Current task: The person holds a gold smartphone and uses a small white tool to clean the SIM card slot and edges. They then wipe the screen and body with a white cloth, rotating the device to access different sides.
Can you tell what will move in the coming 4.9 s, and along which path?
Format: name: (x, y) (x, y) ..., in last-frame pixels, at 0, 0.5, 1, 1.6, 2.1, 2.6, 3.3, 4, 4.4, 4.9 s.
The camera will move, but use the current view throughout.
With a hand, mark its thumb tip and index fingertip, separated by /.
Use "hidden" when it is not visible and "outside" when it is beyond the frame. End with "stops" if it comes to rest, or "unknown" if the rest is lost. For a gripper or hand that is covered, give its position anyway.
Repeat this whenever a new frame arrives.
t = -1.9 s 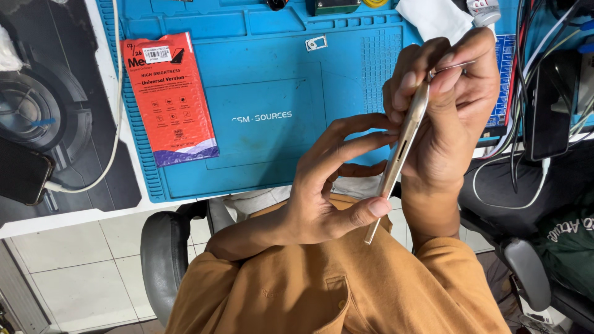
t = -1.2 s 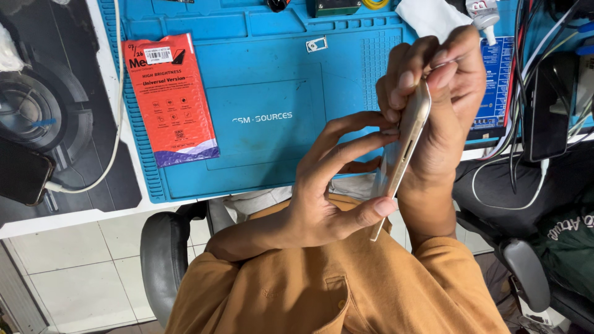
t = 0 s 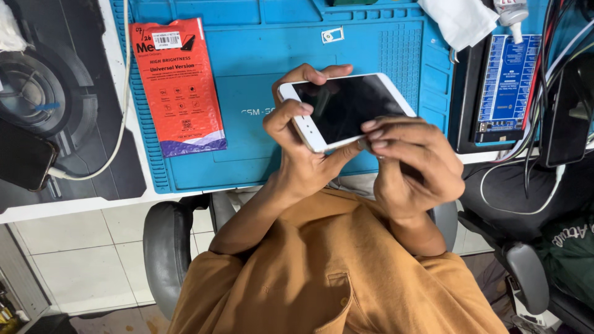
gold smartphone with white front: (347, 110) (354, 127) (363, 123) (357, 118) (362, 122) (360, 127) (359, 130) (366, 125) (363, 130) (374, 138)
thin flat pry tool: (370, 147) (369, 178) (371, 179) (375, 170) (382, 175) (372, 187) (388, 182) (386, 191) (388, 187) (386, 194)
left hand: (375, 146)/(310, 107) (385, 161)/(312, 137) (389, 165)/(322, 142) (391, 159)/(332, 147) (395, 160)/(326, 131) (384, 165)/(318, 138) (391, 169)/(324, 141) (392, 167)/(332, 147) (389, 166)/(330, 144) (386, 186)/(329, 141)
right hand: (374, 132)/(378, 139) (370, 176)/(381, 177) (366, 181)/(379, 178) (387, 164)/(384, 167) (393, 156)/(395, 162) (374, 185)/(386, 186) (398, 168)/(394, 163) (383, 178)/(386, 183) (393, 171)/(396, 168) (405, 191)/(403, 190)

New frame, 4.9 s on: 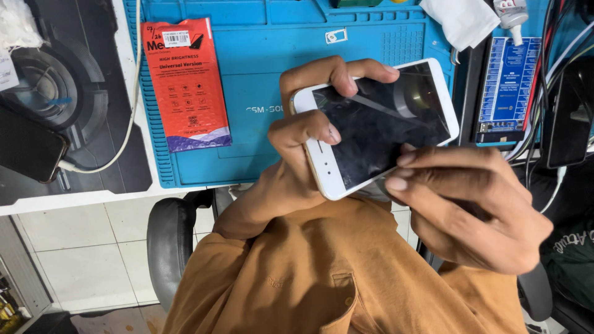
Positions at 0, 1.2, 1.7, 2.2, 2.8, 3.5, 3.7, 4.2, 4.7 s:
gold smartphone with white front: (374, 127) (356, 118) (347, 110) (344, 103) (332, 96) (338, 104) (338, 105) (354, 114) (362, 122)
thin flat pry tool: (386, 184) (376, 165) (366, 158) (357, 149) (355, 134) (367, 144) (367, 144) (375, 156) (375, 174)
left hand: (385, 175)/(330, 129) (391, 145)/(323, 111) (389, 131)/(312, 105) (387, 125)/(312, 91) (377, 108)/(294, 86) (393, 126)/(302, 97) (396, 138)/(306, 96) (401, 157)/(313, 103) (403, 160)/(313, 112)
right hand: (404, 182)/(402, 178) (393, 156)/(399, 153) (378, 159)/(381, 162) (370, 142)/(370, 154) (374, 134)/(362, 125) (388, 122)/(392, 131) (374, 131)/(385, 133) (392, 135)/(398, 134) (378, 180)/(405, 172)

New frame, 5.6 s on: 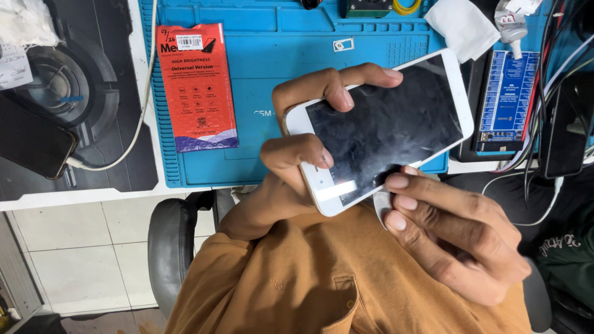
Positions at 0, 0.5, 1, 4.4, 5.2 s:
gold smartphone with white front: (381, 131) (377, 118) (385, 124) (325, 139) (343, 138)
thin flat pry tool: (382, 205) (386, 188) (391, 180) hidden (380, 202)
left hand: (395, 182)/(329, 151) (395, 183)/(334, 144) (399, 189)/(344, 151) (282, 141)/(321, 43) (318, 197)/(285, 83)
right hand: (373, 216)/(390, 213) (387, 196)/(404, 195) (390, 200)/(412, 197) unknown

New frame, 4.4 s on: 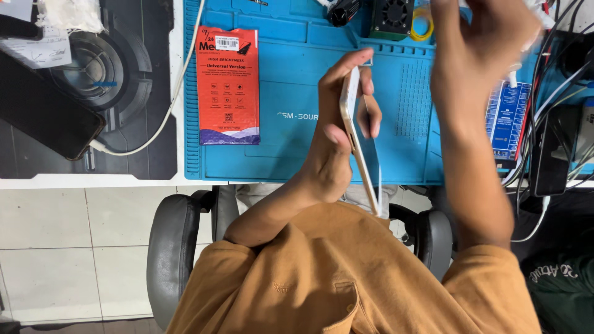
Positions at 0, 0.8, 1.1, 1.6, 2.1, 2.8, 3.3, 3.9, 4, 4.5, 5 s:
gold smartphone with white front: (362, 139) (381, 138) (344, 98) (343, 94) (368, 108) (386, 75) (400, 87) (411, 99) (412, 100) (410, 107) (410, 109)
thin flat pry tool: hidden (405, 200) (414, 183) (427, 159) (436, 140) (480, 138) (494, 156) (507, 174) (506, 179) (497, 192) (492, 199)
left hand: (330, 136)/(359, 60) (355, 190)/(332, 89) (322, 144)/(275, 47) (317, 138)/(273, 44) (320, 133)/(307, 42) (357, 70)/(355, 52) (370, 78)/(386, 75) (396, 87)/(409, 69) (399, 93)/(411, 70) (401, 101)/(421, 74) (394, 89)/(430, 69)

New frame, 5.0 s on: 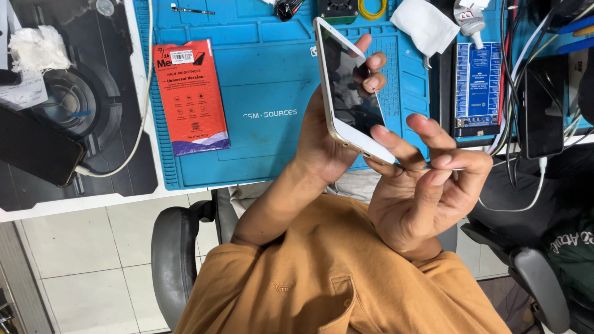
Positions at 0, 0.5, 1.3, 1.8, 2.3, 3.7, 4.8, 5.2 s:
gold smartphone with white front: (353, 91) (353, 91) (370, 145) (361, 145) (357, 143) (312, 81) (314, 104) (320, 113)
thin flat pry tool: (447, 169) (450, 172) (526, 180) (512, 163) (505, 147) (408, 137) (349, 145) (349, 154)
left hand: (336, 75)/(370, 48) (333, 71)/(370, 44) (314, 127)/(374, 108) (310, 133)/(362, 107) (305, 135)/(348, 95) (260, 88)/(313, 38) (351, 166)/(280, 90) (349, 174)/(288, 105)
right hand: (440, 165)/(439, 160) (446, 167)/(445, 161) (528, 185)/(526, 168) (512, 164)/(509, 155) (505, 151)/(503, 138) (404, 139)/(409, 127) (354, 144)/(369, 139) (356, 151)/(365, 147)

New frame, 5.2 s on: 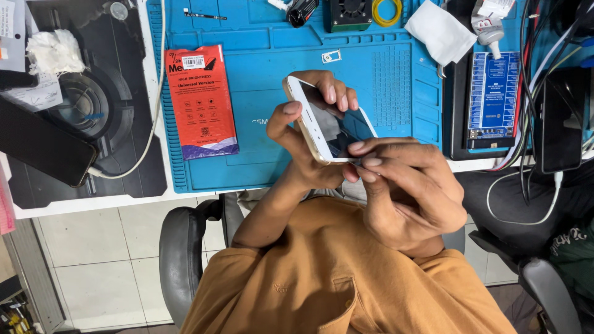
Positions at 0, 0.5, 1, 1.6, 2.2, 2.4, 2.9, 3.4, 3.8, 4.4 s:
gold smartphone with white front: (330, 122) (323, 125) (309, 139) (304, 143) (301, 142) (299, 141) (298, 142) (300, 141) (299, 137) (305, 141)
thin flat pry tool: (359, 164) (351, 156) (328, 169) (324, 172) (320, 167) (318, 167) (316, 169) (322, 162) (319, 161) (321, 169)
left hand: (358, 185)/(297, 112) (345, 168)/(309, 125) (332, 176)/(309, 152) (324, 178)/(305, 154) (324, 178)/(301, 152) (319, 179)/(297, 150) (322, 180)/(300, 152) (319, 180)/(298, 147) (320, 178)/(300, 141) (326, 178)/(304, 145)
right hand: (366, 161)/(376, 159) (366, 159)/(364, 158) (341, 162)/(337, 163) (335, 165)/(329, 164) (324, 163)/(324, 158) (324, 163)/(322, 158) (322, 166)/(320, 158) (330, 157)/(326, 148) (328, 157)/(318, 153) (337, 161)/(326, 158)

